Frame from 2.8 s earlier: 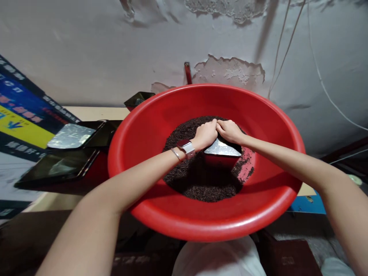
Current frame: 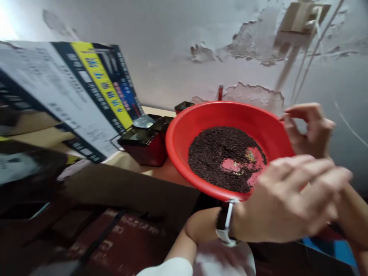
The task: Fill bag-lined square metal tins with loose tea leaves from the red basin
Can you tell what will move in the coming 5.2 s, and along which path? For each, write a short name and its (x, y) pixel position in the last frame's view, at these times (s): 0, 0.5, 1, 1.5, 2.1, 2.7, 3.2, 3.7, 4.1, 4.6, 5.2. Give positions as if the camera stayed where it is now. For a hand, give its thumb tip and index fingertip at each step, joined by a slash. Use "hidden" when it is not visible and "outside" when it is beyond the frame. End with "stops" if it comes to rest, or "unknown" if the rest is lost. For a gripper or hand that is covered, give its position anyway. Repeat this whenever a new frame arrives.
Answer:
red square tin with gold interior: (144, 146) (144, 149) (169, 134) (214, 109) (236, 147) stops
gold metal tin lid: (138, 136) (137, 137) (165, 123) (217, 98) (238, 135) (242, 129) (259, 143) (258, 156) (257, 162) stops
clear plastic liner bag: hidden hidden hidden hidden hidden hidden (234, 152) (234, 152) (233, 150) (235, 140) (233, 145)
left hand: (336, 201)/(345, 178) (124, 149)/(129, 137) (114, 148)/(104, 135) (205, 116)/(196, 82) (232, 143)/(232, 133) (235, 135)/(234, 129) (227, 143)/(225, 146) (227, 141)/(225, 144) (228, 132)/(223, 141) (234, 126)/(236, 126) (227, 137)/(227, 141)
right hand: (284, 120)/(281, 112) (146, 155)/(148, 143) unknown

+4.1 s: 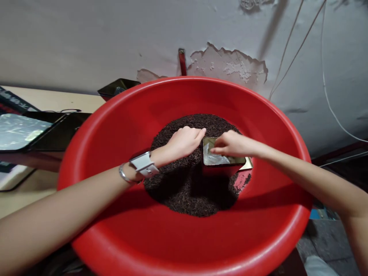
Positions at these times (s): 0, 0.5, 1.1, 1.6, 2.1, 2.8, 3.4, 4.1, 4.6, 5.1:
clear plastic liner bag: (215, 156) (217, 146) (215, 151) (224, 146) (222, 148) (222, 151) (222, 152) (224, 149) (222, 152) (223, 154)
left hand: (205, 131)/(199, 145) (214, 125)/(216, 123) (204, 142)/(205, 148) (206, 140)/(196, 150) (205, 160)/(196, 143) (214, 170)/(208, 146) (198, 166)/(208, 149) (223, 166)/(214, 131) (216, 174)/(208, 130) (190, 172)/(199, 136)
right hand: (210, 151)/(220, 154) (219, 126)/(227, 137) (226, 153)/(229, 155) (242, 142)/(257, 148) (239, 158)/(245, 148) (240, 166)/(233, 145) (242, 173)/(232, 165) (240, 151)/(236, 149) unknown

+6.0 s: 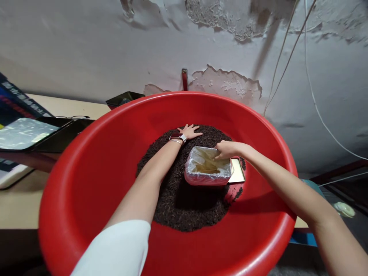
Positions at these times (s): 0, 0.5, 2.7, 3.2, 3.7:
left hand: (204, 133)/(200, 127) (200, 135)/(198, 130) (178, 188)/(186, 179) (179, 189)/(186, 180) (180, 186)/(180, 181)

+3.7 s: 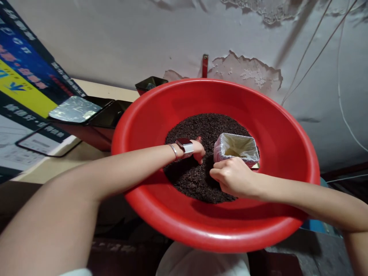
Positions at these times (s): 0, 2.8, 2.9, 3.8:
left hand: (200, 166)/(200, 162) (198, 165)/(199, 164) (199, 163)/(199, 162) (246, 152)/(246, 148)
right hand: (219, 177)/(218, 182) (206, 236)/(210, 231) (206, 209)/(207, 207) (205, 204)/(195, 188)

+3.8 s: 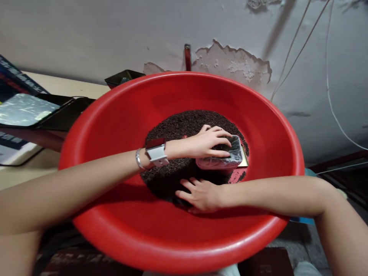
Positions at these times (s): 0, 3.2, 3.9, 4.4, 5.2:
red square tin with gold interior: (221, 155) (218, 150) (218, 150) (220, 144) (202, 110)
clear plastic liner bag: (222, 153) (222, 147) (222, 147) (223, 141) (205, 106)
left hand: (229, 152)/(230, 148) (176, 95)/(176, 91) (180, 101)/(178, 99) (211, 137)/(211, 133) unknown

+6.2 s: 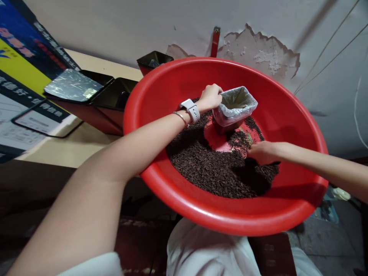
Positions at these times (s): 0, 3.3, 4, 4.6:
red square tin with gold interior: (234, 110) (239, 134) stops
clear plastic liner bag: (235, 104) (243, 130) stops
left hand: (219, 99)/(224, 96) (223, 109)/(218, 109) (253, 98)/(251, 101) (258, 104)/(259, 125)

